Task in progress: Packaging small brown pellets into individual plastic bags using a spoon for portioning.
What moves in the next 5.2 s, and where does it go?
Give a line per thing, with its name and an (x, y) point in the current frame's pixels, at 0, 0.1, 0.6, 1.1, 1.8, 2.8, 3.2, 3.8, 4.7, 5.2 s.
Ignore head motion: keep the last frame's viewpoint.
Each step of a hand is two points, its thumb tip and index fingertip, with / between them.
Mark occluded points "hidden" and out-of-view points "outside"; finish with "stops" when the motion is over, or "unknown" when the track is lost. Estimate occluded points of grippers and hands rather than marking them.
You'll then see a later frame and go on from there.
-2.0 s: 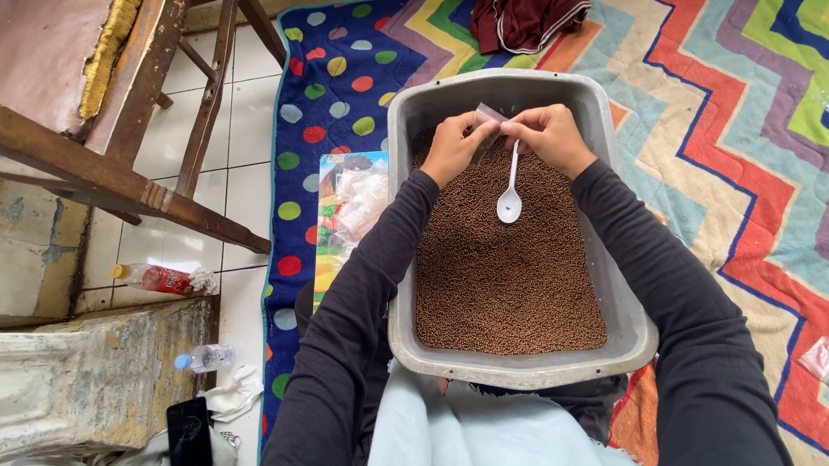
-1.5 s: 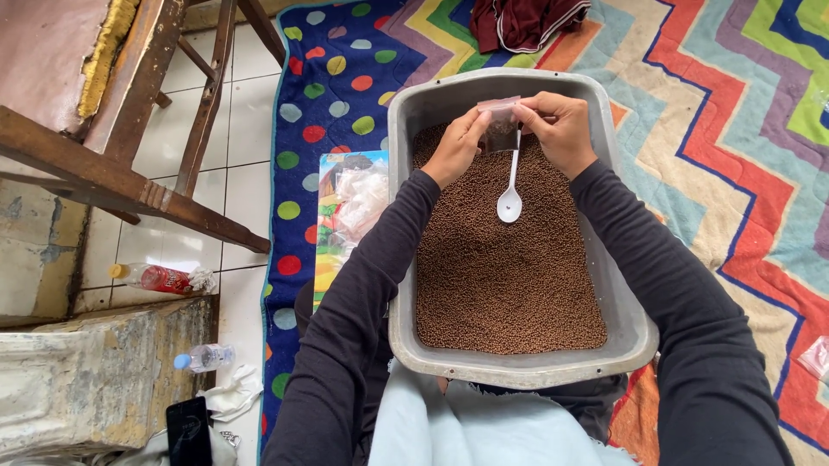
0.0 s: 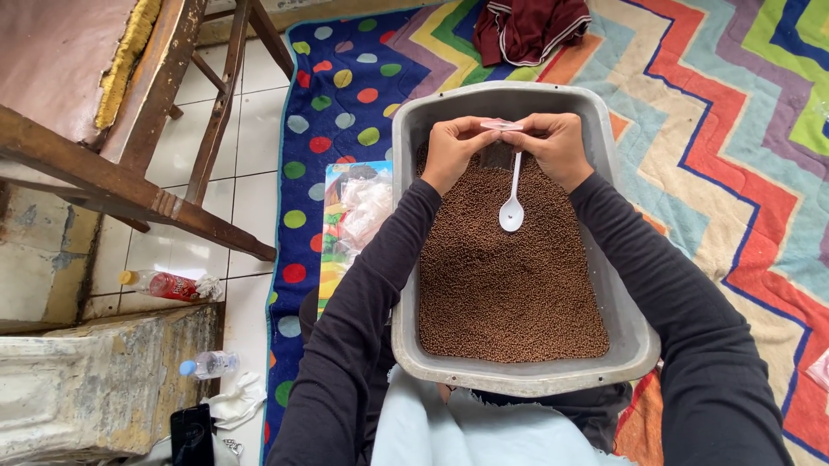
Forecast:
small clear zip bag of pellets: (500, 140) (500, 140) (502, 153) (503, 155) (500, 153) (497, 155) (503, 120) (495, 149) (497, 133) (495, 120)
right hand: (503, 135)/(510, 128) (504, 133)/(511, 128) (510, 136)/(512, 135) (507, 138)/(510, 137) (509, 133)/(508, 136) (504, 142)/(504, 140) (529, 107)/(528, 109) (498, 133)/(501, 123) (503, 128)/(508, 125) (493, 133)/(502, 119)

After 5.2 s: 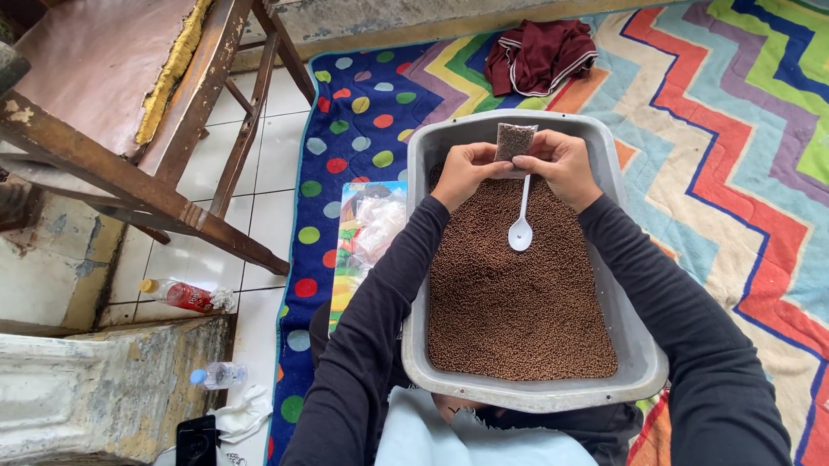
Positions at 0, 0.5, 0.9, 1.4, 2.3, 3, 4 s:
small clear zip bag of pellets: (514, 146) (497, 160) (507, 154) (506, 156) (507, 146) (518, 138) outside
left hand: (512, 167)/(508, 154) (499, 160)/(497, 150) (504, 161)/(497, 158) (497, 151)/(494, 158) (500, 153)/(495, 149) (505, 141)/(501, 137) outside
right hand: (512, 159)/(521, 146) (510, 172)/(510, 151) (514, 150)/(519, 159) (518, 143)/(518, 153) (513, 150)/(517, 161) (528, 149)/(533, 153) outside

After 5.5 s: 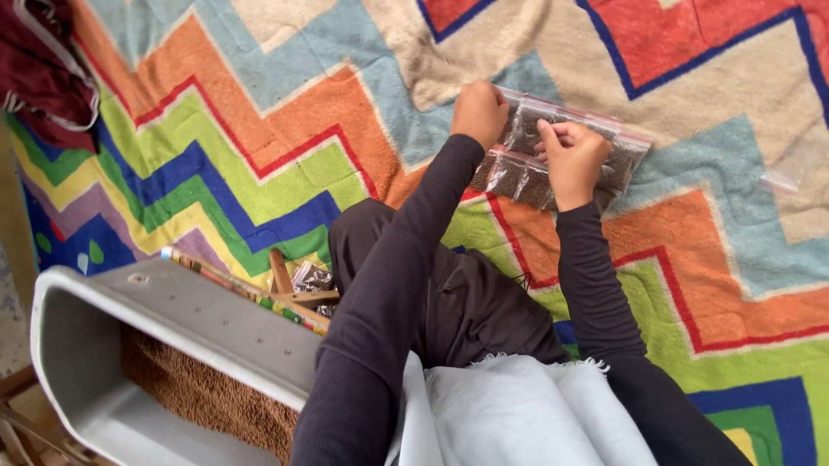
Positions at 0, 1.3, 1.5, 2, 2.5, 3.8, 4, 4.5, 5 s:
small clear zip bag: hidden hidden hidden hidden hidden (63, 418) (59, 399) (98, 348) (107, 344)
left hand: (497, 106)/(498, 112) (117, 252)/(127, 246) (99, 259)/(112, 255) (90, 255)/(103, 256) (38, 421)/(47, 410) (46, 449)/(37, 453) (97, 397)/outside (124, 342)/(50, 348) (130, 344)/(65, 345)
right hand: (542, 124)/(542, 133) outside outside outside (85, 446)/(94, 444) (60, 419)/(51, 413) (47, 395)/(40, 387) (83, 342)/(95, 342) (110, 333)/(103, 332)

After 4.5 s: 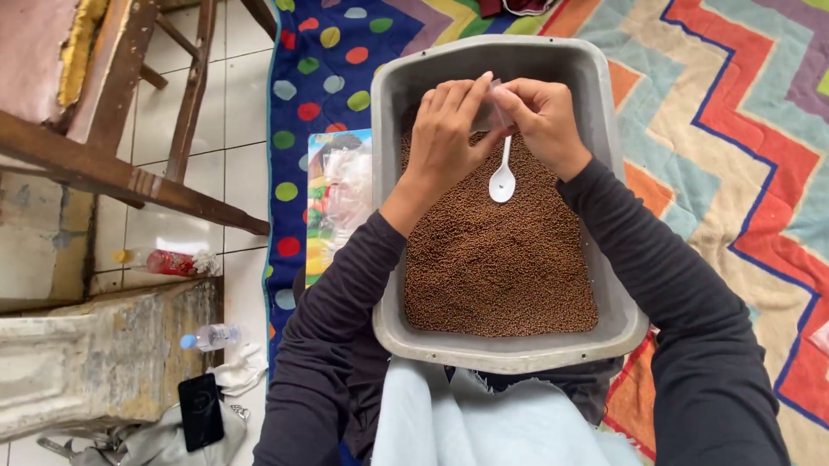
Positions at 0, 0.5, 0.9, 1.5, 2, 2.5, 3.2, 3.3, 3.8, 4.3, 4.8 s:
small clear zip bag: (492, 109) (482, 110) (486, 112) (476, 110) (465, 104) (459, 113) (464, 116) (463, 116) (457, 116) stops
white plastic spoon: (505, 166) (505, 166) (505, 166) (478, 125) (483, 148) (530, 71) (523, 71) (517, 75) (532, 69) (502, 138) (513, 113)
left hand: (500, 124)/(486, 72) (489, 128)/(480, 80) (483, 124)/(480, 90) (481, 130)/(470, 83) (466, 122)/(459, 78) (463, 131)/(453, 92) (471, 131)/(460, 95) (471, 131)/(458, 97) (468, 129)/(451, 98) (463, 131)/(449, 96) (458, 130)/(449, 96)
right hand: (500, 95)/(489, 101) (494, 106)/(490, 99) (510, 106)/(518, 112) (506, 89)/(506, 81) (499, 108)/(495, 98) (587, 32)/outside (578, 31)/(635, 4) (572, 35)/(624, 8) (569, 32)/(639, 3) (511, 100)/(511, 76) (541, 64)/(546, 40)

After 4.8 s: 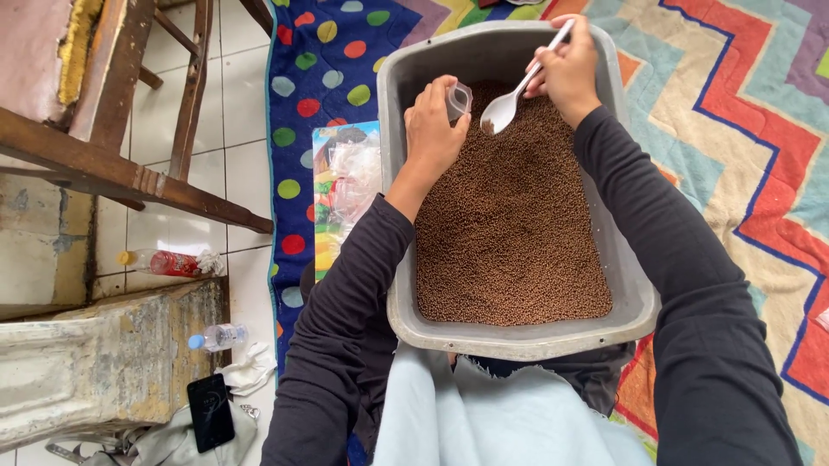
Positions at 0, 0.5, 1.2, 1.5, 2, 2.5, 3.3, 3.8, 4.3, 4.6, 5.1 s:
white plastic spoon: (521, 88) (520, 50) (522, 110) (519, 103) (533, 46) (508, 57) (507, 114) (516, 76) (506, 56) (506, 54) (510, 126)
left hand: (464, 117)/(454, 82) (471, 121)/(459, 90) (464, 118)/(454, 82) (462, 118)/(455, 83) (468, 122)/(458, 93) (472, 124)/(461, 105) (462, 109)/(446, 87) (457, 116)/(445, 88) (466, 122)/(455, 94) (461, 124)/(453, 94) (454, 114)/(442, 88)
right hand: (547, 47)/(552, 21) (565, 26)/outside (532, 78)/(534, 53) (539, 68)/(544, 42) (576, 21)/outside (542, 26)/(567, 5) (527, 73)/(527, 67) (562, 39)/(562, 26) (558, 18)/outside (559, 19)/outside (521, 83)/(518, 75)

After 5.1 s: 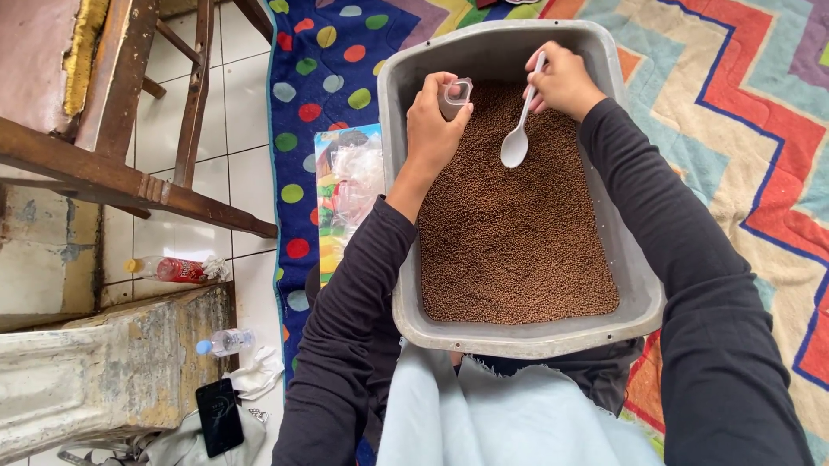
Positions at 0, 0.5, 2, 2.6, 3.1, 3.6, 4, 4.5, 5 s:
white plastic spoon: (523, 120) (524, 147) (519, 152) (537, 66) (543, 42) (529, 40) (525, 39) (516, 99) (522, 74)
left hand: (466, 108)/(453, 82) (464, 107)/(453, 78) (473, 99)/(458, 64) (467, 101)/(458, 69) (470, 116)/(460, 83) (477, 111)/(465, 85) (473, 114)/(462, 87) (471, 91)/(455, 70) (465, 81)/(445, 63)
right hand: (534, 75)/(531, 67) (527, 106)/(520, 100) (525, 110)/(517, 111) (588, 18)/(575, 21) (609, 17)/(616, 3) (590, 8)/(596, 1) (583, 9)/outside (542, 58)/(536, 50) (567, 28)/(562, 18)

